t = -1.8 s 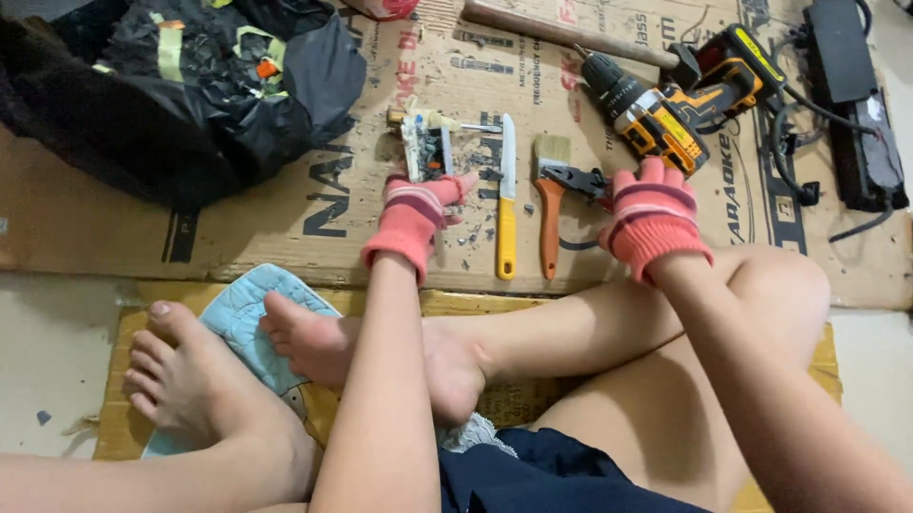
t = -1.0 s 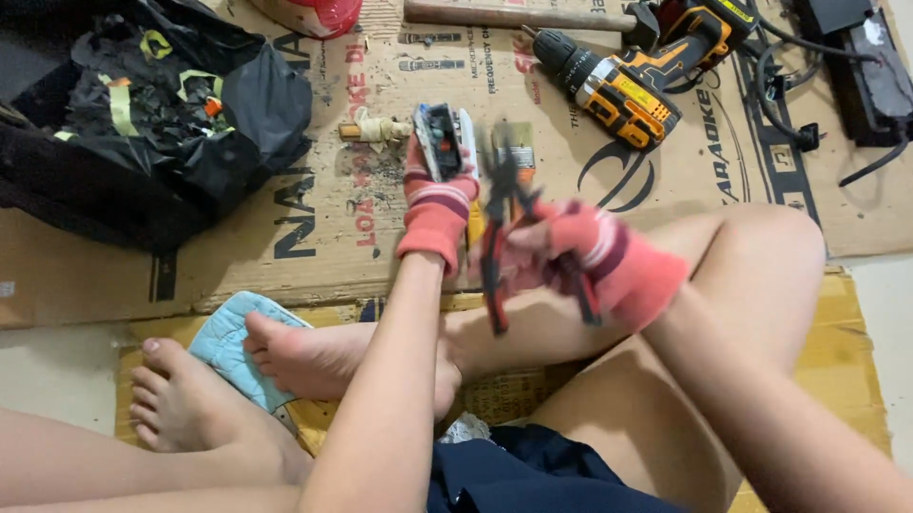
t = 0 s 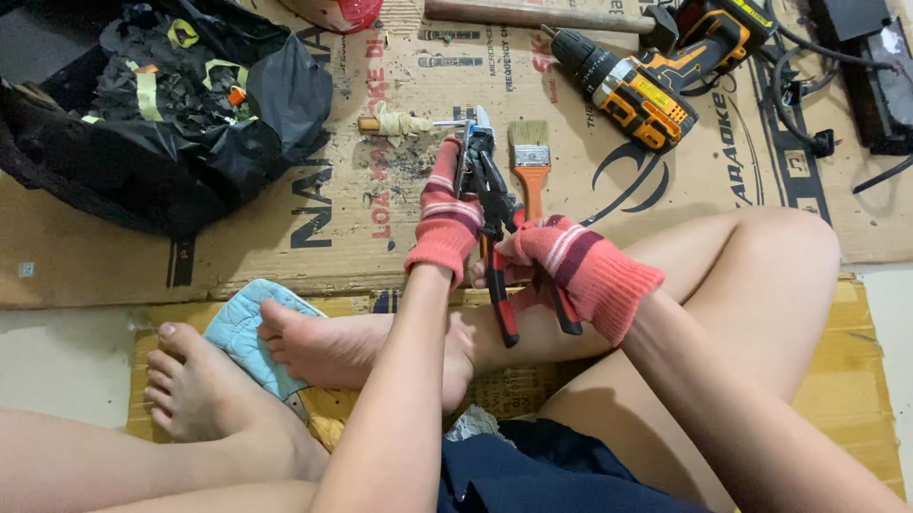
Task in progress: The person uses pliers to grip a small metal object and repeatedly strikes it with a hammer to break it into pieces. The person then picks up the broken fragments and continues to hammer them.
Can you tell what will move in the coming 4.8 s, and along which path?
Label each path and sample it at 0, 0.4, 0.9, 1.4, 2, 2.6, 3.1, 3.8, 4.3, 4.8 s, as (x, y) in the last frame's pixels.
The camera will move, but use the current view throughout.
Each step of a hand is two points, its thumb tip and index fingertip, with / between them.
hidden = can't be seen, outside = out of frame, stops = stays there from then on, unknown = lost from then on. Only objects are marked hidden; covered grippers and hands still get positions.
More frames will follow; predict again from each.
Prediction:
red and black pliers: (502, 228) (500, 229) (505, 214) (520, 231) (536, 172) (476, 117) (356, 65) (511, 124) (512, 221) (512, 221)
small circuit board with metal plates: (471, 157) (472, 159) (468, 145) (487, 157) (449, 156) (395, 157) (391, 161) (414, 161) (449, 152) (438, 147)
left hand: (464, 212)/(451, 140) (465, 210)/(451, 142) (459, 185)/(454, 116) (481, 191)/(472, 131) (435, 203)/(441, 152) (426, 198)/(380, 163) (409, 201)/(388, 156) (439, 182)/(417, 161) (465, 182)/(450, 154) (446, 162)/(438, 149)
right hand: (503, 248)/(497, 239) (497, 241)/(496, 241) (511, 246)/(505, 242) (509, 281)/(521, 248) (560, 212)/(556, 178) (510, 152)/(499, 102) (432, 106)/(401, 68) (519, 163)/(520, 143) (485, 135)/(480, 120) (462, 154)/(445, 142)

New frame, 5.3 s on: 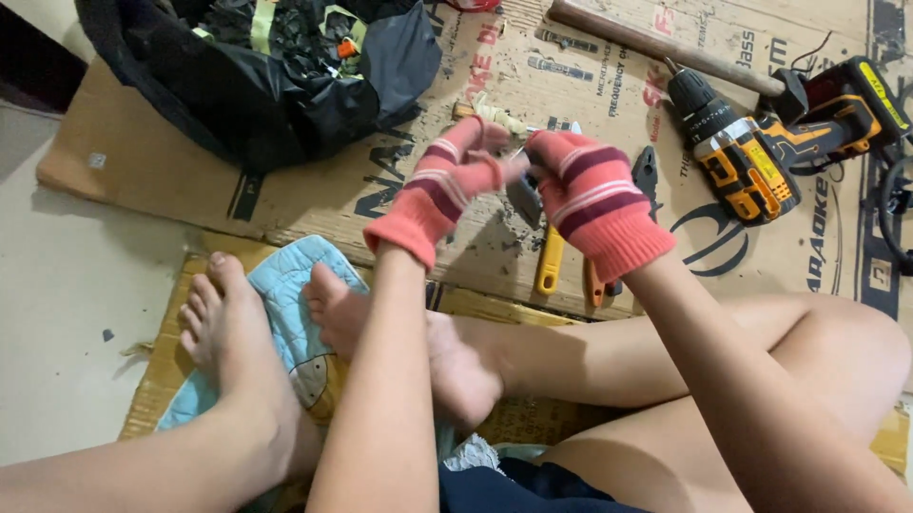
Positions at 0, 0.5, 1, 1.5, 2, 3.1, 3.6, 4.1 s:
small circuit board with metal plates: (521, 188) (503, 192) (494, 195) (459, 206) (473, 204) hidden hidden (477, 202)
screwdriver with wrapped wooden handle: (498, 118) (498, 118) (499, 120) (564, 105) (552, 177) (506, 179) (500, 196) (494, 213)
left hand: (509, 168)/(512, 138) (522, 229)/(503, 159) (513, 229)/(489, 165) (457, 229)/(445, 185) (438, 160)/(426, 156) (436, 169)/(440, 205) stops
right hand: (542, 169)/(526, 158) (579, 208)/(563, 169) (506, 146)/(499, 106) (561, 94)/(576, 69) (550, 183)/(555, 164) (509, 214)/(501, 210) (505, 219)/(512, 217) (503, 229)/(506, 226)

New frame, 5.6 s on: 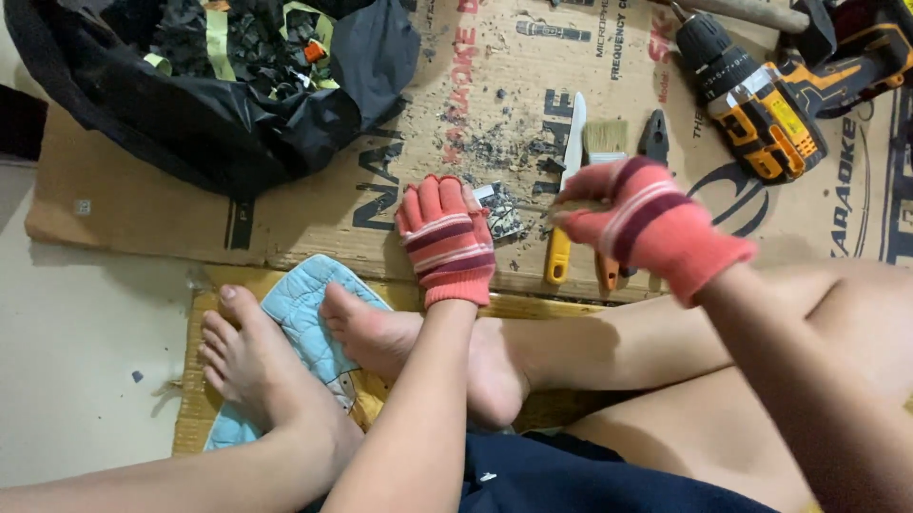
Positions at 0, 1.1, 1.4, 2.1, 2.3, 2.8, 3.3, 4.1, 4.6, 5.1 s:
small circuit board with metal plates: (495, 214) (522, 276) (522, 276) (522, 276) (522, 276) (526, 248) (476, 203) (482, 192) (523, 220) (504, 227)
screwdriver with wrapped wooden handle: (559, 212) (746, 232) (760, 229) (792, 223) stops
wooden-handled hammer: (742, 7) (742, 7) (742, 7) (742, 7) (742, 7) (742, 7) outside (785, 131) (568, 256) (561, 258)
left hand: (470, 187)/(460, 191) (402, 172)/(399, 201) (472, 221)/(486, 254) (438, 208)/(461, 209) (438, 228)/(451, 231) (473, 191)/(439, 198) (454, 205)/(385, 178) (504, 200)/(455, 177) (502, 192)/(444, 105) (449, 119)/(413, 88)
right hand: (561, 227)/(552, 205) (744, 271)/(760, 243) (727, 240)/(749, 219) (704, 198)/(736, 182) (712, 182)/(725, 170) outside outside/(675, 5) (770, 171)/(751, 139) (589, 347)/(582, 256) (575, 353)/(572, 264)

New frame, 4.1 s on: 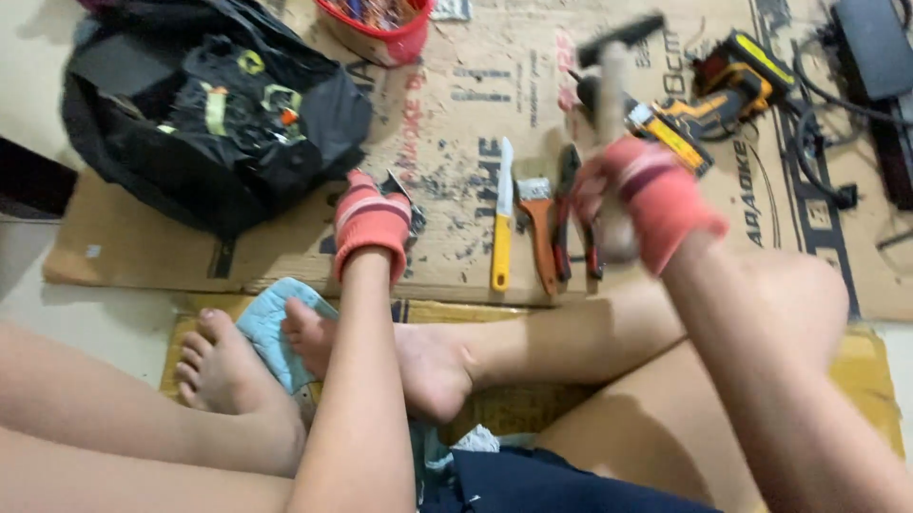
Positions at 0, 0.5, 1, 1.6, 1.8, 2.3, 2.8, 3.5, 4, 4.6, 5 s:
small circuit board with metal plates: (395, 192) (423, 205) (419, 220) (399, 213) (399, 213) (399, 213) (408, 184) (419, 194) (423, 193) (427, 198) (438, 194)
wooden-handled hammer: (613, 128) (473, 230) (463, 230) (465, 228) (470, 224) (462, 228) (455, 241) (455, 210) (461, 184) (452, 223) (451, 229)
left hand: (440, 222)/(401, 210) (434, 212)/(383, 152) (388, 163)/(361, 145) (379, 224)/(360, 191) (379, 204)/(358, 184) (338, 204)/(329, 191) (383, 186)/(381, 184) (384, 159)/(391, 147) (390, 166)/(396, 163) (414, 187)/(404, 184) (382, 199)/(385, 196)
right hand: (610, 157)/(598, 141) (494, 307)/(486, 240) (483, 314)/(481, 249) (495, 320)/(487, 272) (494, 316)/(497, 277) (445, 244)/(464, 191) (470, 248)/(477, 212) (484, 273)/(477, 197) (500, 258)/(495, 188) (489, 274)/(477, 206) (490, 287)/(465, 228)

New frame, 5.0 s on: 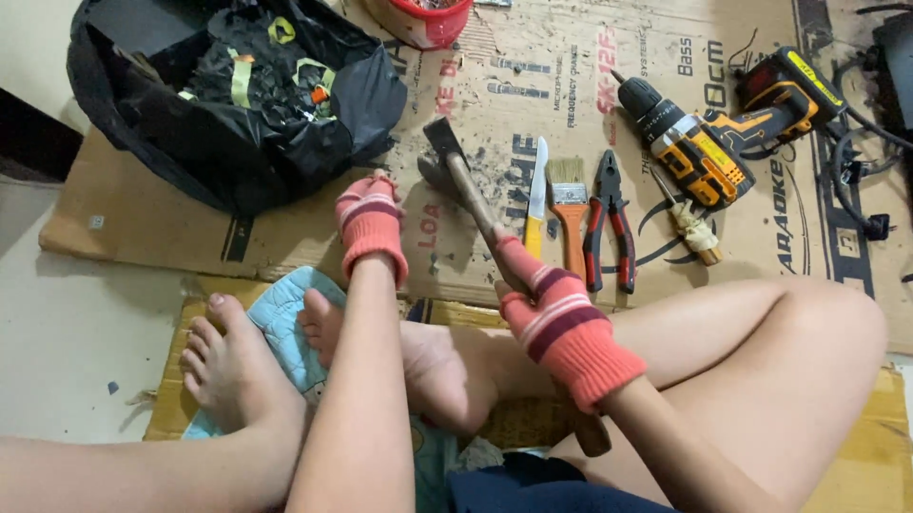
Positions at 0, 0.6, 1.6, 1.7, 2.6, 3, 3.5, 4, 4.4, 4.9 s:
small circuit board with metal plates: (445, 180) (449, 182) (479, 172) (479, 172) (479, 172) (479, 172) (533, 161) (493, 211) (470, 167) (450, 179)
wooden-handled hammer: (499, 242) (594, 162) (516, 221) (512, 250) (575, 213) (623, 162) (645, 201) (568, 224) (571, 229) (518, 225)
left hand: (385, 181)/(387, 177) (411, 186)/(409, 185) (407, 189)/(400, 190) (409, 192)/(401, 193) (441, 194)/(433, 205) (442, 147)/(433, 150) (451, 149)/(462, 129) (455, 214)/(428, 179) (433, 181)/(403, 166) (425, 209)/(415, 186)
right hand: (508, 294)/(486, 227) (570, 195)/(566, 150) (550, 234)/(545, 208) (529, 227)/(514, 252) (565, 231)/(569, 201) (610, 189)/(638, 94) (641, 244)/(660, 171) (566, 266)/(577, 188) (565, 267)/(578, 191) (524, 275)/(508, 223)

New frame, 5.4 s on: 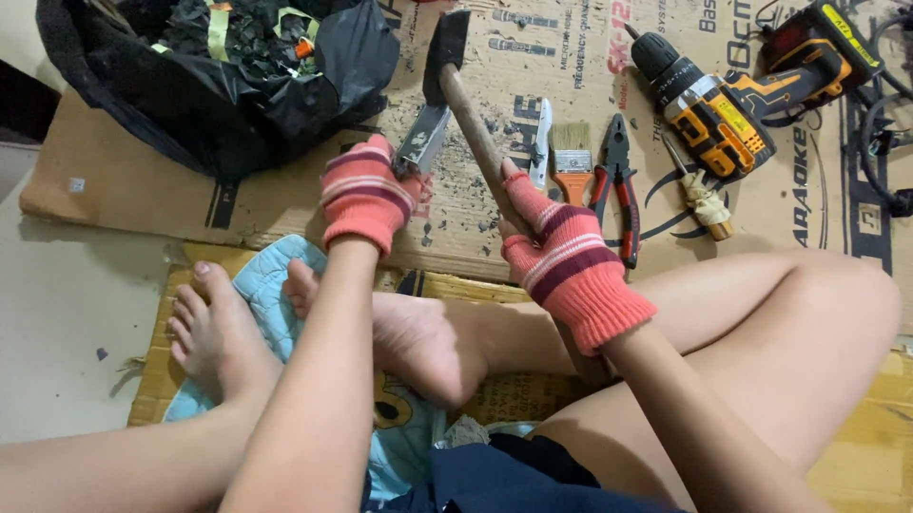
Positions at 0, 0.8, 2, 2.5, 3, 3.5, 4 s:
small circuit board with metal plates: (421, 143) (426, 140) (445, 113) (433, 118) stops
wooden-handled hammer: (506, 192) (505, 210) (519, 195) (516, 199) (545, 128) (532, 159) (552, 158)
left hand: (413, 178)/(390, 165) (445, 204)/(407, 171) (477, 187)/(428, 82) (476, 188)/(426, 96) (470, 180)/(424, 94) (470, 181)/(431, 101) (463, 182)/(427, 97)
right hand: (511, 239)/(501, 175) (515, 251)/(502, 171) (529, 250)/(523, 190) (526, 243)/(523, 181) (544, 204)/(550, 132) (545, 220)/(556, 167) (554, 235)/(583, 160)

